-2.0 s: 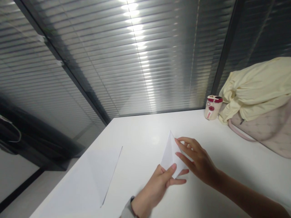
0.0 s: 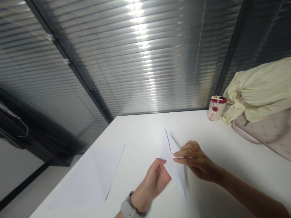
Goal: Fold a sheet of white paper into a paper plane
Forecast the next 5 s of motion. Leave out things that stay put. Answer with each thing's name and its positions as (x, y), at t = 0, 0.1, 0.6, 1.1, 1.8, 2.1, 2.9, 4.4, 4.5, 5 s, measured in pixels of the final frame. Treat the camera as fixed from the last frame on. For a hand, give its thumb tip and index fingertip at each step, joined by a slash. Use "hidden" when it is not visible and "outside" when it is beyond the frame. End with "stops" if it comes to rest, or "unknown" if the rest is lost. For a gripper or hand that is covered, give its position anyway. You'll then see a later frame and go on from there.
folded white paper: (174, 162) (173, 161) (176, 158) (176, 160) (185, 166) (184, 165) (179, 162) (181, 165) (181, 164) (184, 167)
left hand: (167, 161)/(179, 153) (169, 162)/(179, 152) (174, 157)/(178, 168) (171, 155)/(173, 169) (177, 160)/(180, 181) (175, 158)/(177, 167) (174, 161)/(175, 151) (178, 161)/(180, 157) (178, 161)/(180, 156) (181, 162)/(185, 165)
right hand: (185, 162)/(175, 163) (186, 156)/(178, 158) (178, 154)/(180, 156) (177, 158)/(178, 155) (179, 151)/(179, 156) (179, 147)/(189, 156) (177, 155)/(173, 143) (190, 168)/(181, 167) (192, 166)/(182, 168) (183, 160)/(189, 165)

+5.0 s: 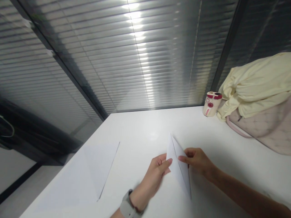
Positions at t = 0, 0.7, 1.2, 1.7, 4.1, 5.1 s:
folded white paper: (178, 163) (179, 164) (178, 164) (175, 163) (178, 167) (178, 172)
left hand: (175, 159)/(179, 162) (176, 160)/(171, 168) (178, 162)/(175, 168) (176, 159)/(171, 165) unknown
right hand: (178, 157)/(183, 161) (177, 159)/(181, 164) (176, 159)/(179, 164) (179, 155)/(178, 154) (181, 172)/(169, 150) (178, 163)/(170, 147)

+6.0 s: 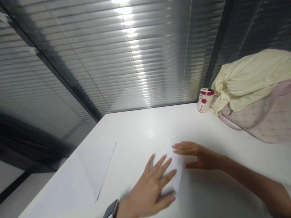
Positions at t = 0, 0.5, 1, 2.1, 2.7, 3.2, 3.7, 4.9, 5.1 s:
folded white paper: (175, 166) (175, 165) (176, 165) (176, 166) (176, 169) (175, 172) (178, 172) (178, 167) (178, 167)
left hand: (172, 200)/(179, 172) (170, 182)/(179, 175) (172, 187)/(178, 177) (174, 186)/(176, 177) (179, 196)/(180, 168) (178, 194)/(181, 166) (177, 187)/(174, 160) (179, 187)/(184, 171) (176, 188)/(186, 174)
right hand: (185, 167)/(173, 152) (186, 169)/(182, 170) (186, 171)/(182, 172) (187, 171)/(182, 167) (188, 168)/(180, 164) (178, 163)/(175, 157) (177, 156)/(178, 153) (182, 155)/(179, 155) (186, 164)/(180, 158)

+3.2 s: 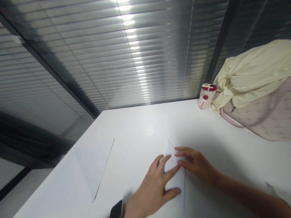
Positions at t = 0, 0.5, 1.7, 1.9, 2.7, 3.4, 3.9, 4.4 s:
folded white paper: (175, 171) (178, 171) (178, 166) (178, 166) (177, 161) (176, 160) (175, 161) (175, 162)
left hand: (178, 193)/(181, 165) (177, 186)/(174, 159) (179, 187)/(184, 170) (176, 187)/(186, 173) (172, 183)/(177, 174) (175, 179)/(178, 176) (169, 173)/(168, 178) (167, 173)/(165, 179)
right hand: (178, 162)/(175, 155) (177, 155)/(178, 151) (182, 153)/(178, 154) (186, 163)/(180, 157) (188, 168)/(182, 170) (180, 161)/(182, 165) (179, 157)/(181, 160) (179, 157)/(181, 160)

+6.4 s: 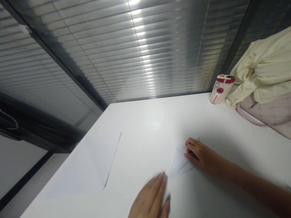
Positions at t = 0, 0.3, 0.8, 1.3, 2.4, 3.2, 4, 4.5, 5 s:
left hand: (165, 198)/(171, 176) (172, 204)/(177, 176) (172, 203)/(178, 177) (170, 209)/(172, 186) (187, 203)/(177, 176) (190, 209)/(182, 171) (168, 202)/(171, 185) (167, 198)/(171, 182) (162, 193)/(168, 177)
right hand: (187, 153)/(189, 156) (188, 153)/(190, 157) (178, 167)/(183, 165) (179, 166)/(183, 166) (178, 166)/(182, 166) (178, 167)/(182, 165) stops

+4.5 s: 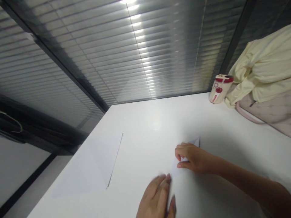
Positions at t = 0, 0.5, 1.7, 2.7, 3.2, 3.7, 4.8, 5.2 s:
folded white paper: (183, 160) (183, 160) (186, 157) (186, 156) (186, 154) (185, 154) (186, 153) (179, 154)
left hand: (168, 196)/(172, 180) (164, 191)/(169, 176) (182, 183)/(183, 172) (182, 184)/(190, 165) (188, 187)/(193, 164) (186, 186)/(193, 163) (185, 193)/(191, 165) (190, 200)/(190, 169)
right hand: (179, 166)/(182, 162) (179, 167)/(181, 162) (186, 154)/(191, 154) (189, 152)/(193, 154) (189, 151)/(193, 151) (187, 156)/(191, 149) (189, 149)/(191, 136) (193, 169)/(182, 162)

